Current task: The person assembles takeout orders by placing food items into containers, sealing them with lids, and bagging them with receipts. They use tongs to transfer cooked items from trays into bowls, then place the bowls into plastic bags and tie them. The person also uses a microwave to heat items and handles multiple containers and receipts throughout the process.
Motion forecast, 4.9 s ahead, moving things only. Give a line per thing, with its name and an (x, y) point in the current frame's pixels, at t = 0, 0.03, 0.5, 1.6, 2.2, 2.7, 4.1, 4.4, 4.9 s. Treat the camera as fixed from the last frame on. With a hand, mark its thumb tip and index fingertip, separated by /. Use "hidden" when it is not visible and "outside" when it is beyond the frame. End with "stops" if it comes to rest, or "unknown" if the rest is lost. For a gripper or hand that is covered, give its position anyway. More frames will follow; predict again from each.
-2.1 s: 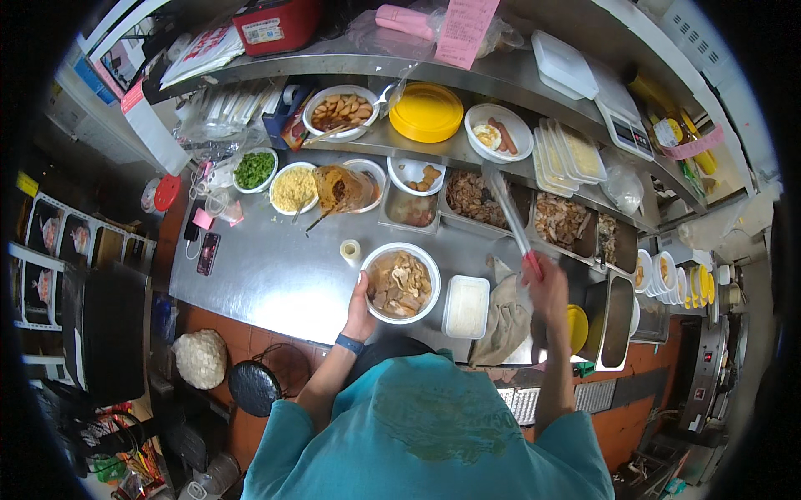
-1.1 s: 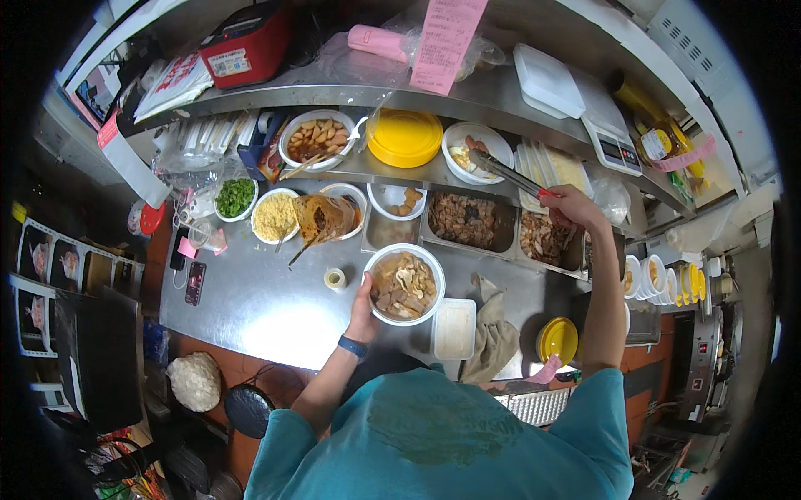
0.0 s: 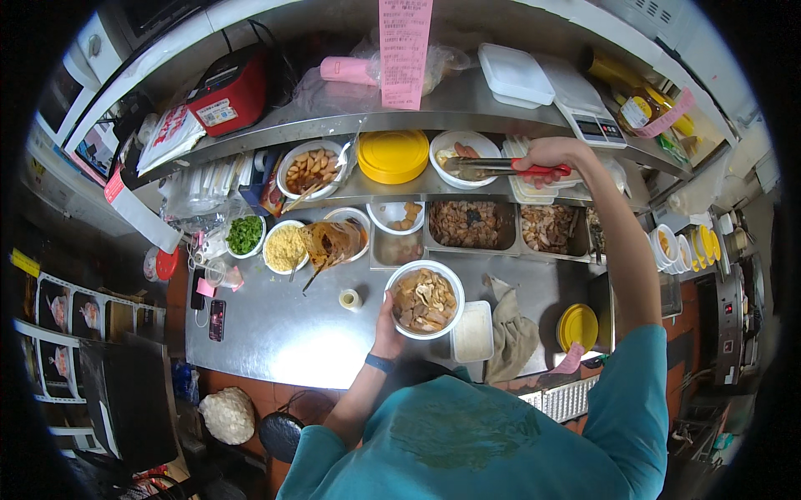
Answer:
white bowl of meat: hidden hidden (427, 301) (437, 278) (424, 303) (423, 301) (427, 302) (429, 295) (427, 284)
red-handled metal tongs: (503, 166) (504, 166) (503, 164) (516, 193) (501, 167) (507, 172) (510, 163) (508, 167) (523, 252)
fried egg: (448, 159) (448, 159) (452, 162) (450, 162) (450, 162) (450, 162) (448, 163) (448, 159) (448, 226)
right hand: (518, 167)/(535, 181) (515, 167)/(532, 181) (515, 161)/(531, 179) (534, 210)/(534, 223) (512, 169)/(531, 181) (523, 181)/(533, 195) (521, 160)/(539, 176) (518, 169)/(528, 185) (563, 276)/(560, 275)

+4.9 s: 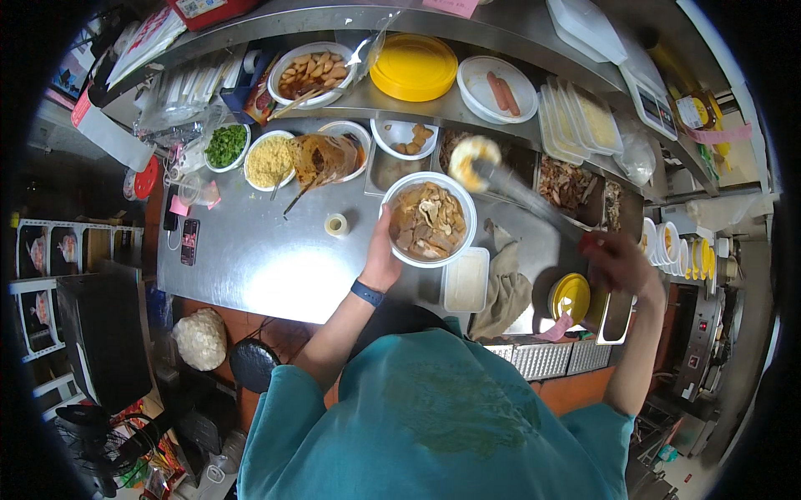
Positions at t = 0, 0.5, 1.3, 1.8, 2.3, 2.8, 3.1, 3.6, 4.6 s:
white bowl of meat: (428, 220) (406, 244) (401, 227) (418, 249) (493, 283) (538, 299) (552, 300) (574, 298) (578, 299)
red-handled metal tongs: (544, 210) (461, 169) (442, 161) (484, 278) (630, 330) (606, 322) (604, 312) (631, 325) (623, 331)
fried egg: (474, 162) (417, 242) (411, 225) (426, 252) (492, 284) (525, 297) (542, 298) (577, 297) (592, 296)
small brown meatball: (413, 147) (413, 147) (412, 156) (399, 224) (465, 258) (510, 282) (525, 285) (549, 286) hidden
bunch of braised tofu slices: hidden hidden hidden hidden (604, 303) (604, 303) (606, 292) (637, 296) (616, 315)
left hand: (384, 206)/(407, 201) (365, 232)/(387, 226) (360, 218)/(381, 211) (381, 229)/(401, 226) (468, 258)/(479, 256) (527, 288)/(525, 279) (541, 290)/(540, 281) (561, 291)/(558, 281) (560, 292)/(562, 282)
right hand: (583, 249)/(578, 245) (493, 206)/(497, 201) (459, 189)/(461, 193) (505, 330)/(506, 313) (629, 352)/(629, 354) (612, 337)/(613, 346) (607, 328)/(608, 333) (637, 350)/(632, 351) (632, 359)/(634, 348)

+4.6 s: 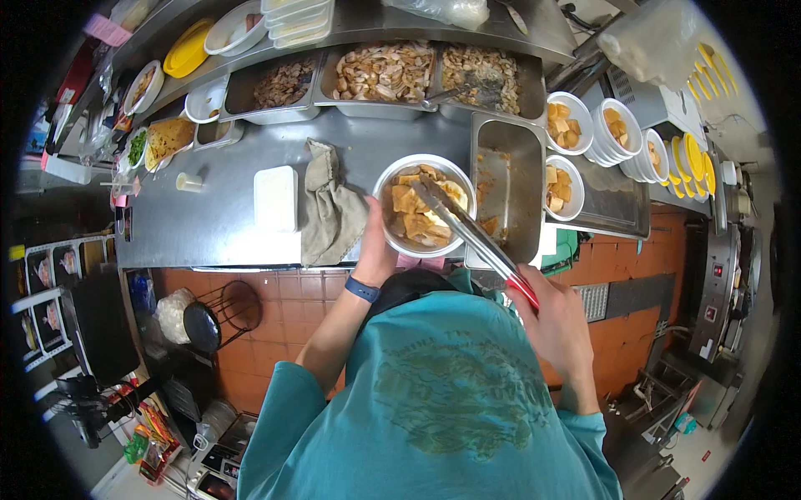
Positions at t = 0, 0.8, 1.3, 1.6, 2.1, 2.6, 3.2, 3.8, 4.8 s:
white bowl of meat: (424, 206) (430, 203) (431, 214) (416, 212) (405, 221) (413, 216) (419, 214) (338, 268) (299, 483)
red-handled metal tongs: (478, 241) (508, 243) (503, 226) (528, 224) (526, 237) (529, 250) (487, 253) (513, 230) hidden
fried egg: (449, 199) (459, 200) (450, 219) (433, 214) (422, 222) (431, 217) (438, 212) (354, 259) (288, 479)
bunch of braised tofu slices: (413, 204) (414, 200) (415, 211) (396, 209) (385, 216) (393, 214) (399, 222) (322, 280) (310, 488)
small portion of braised tofu: (489, 227) (489, 227) (489, 227) (489, 227) (489, 227) (505, 222) (424, 198) (321, 249) (302, 491)
left hand: (367, 195)/(400, 188) (374, 187)/(405, 184) (377, 196)/(406, 192) (360, 198)/(391, 191) (350, 208)/(378, 200) (359, 204)/(388, 197) (363, 203)/(394, 197) (282, 285)/(310, 263) (325, 499)/(315, 487)
right hand: (509, 293)/(516, 274) (539, 293)/(549, 266) (541, 267)/(548, 246) (559, 272)/(564, 265) (538, 263)/(548, 267) (547, 273)/(553, 277) (532, 300)/(536, 284) (515, 258)/(531, 238) outside

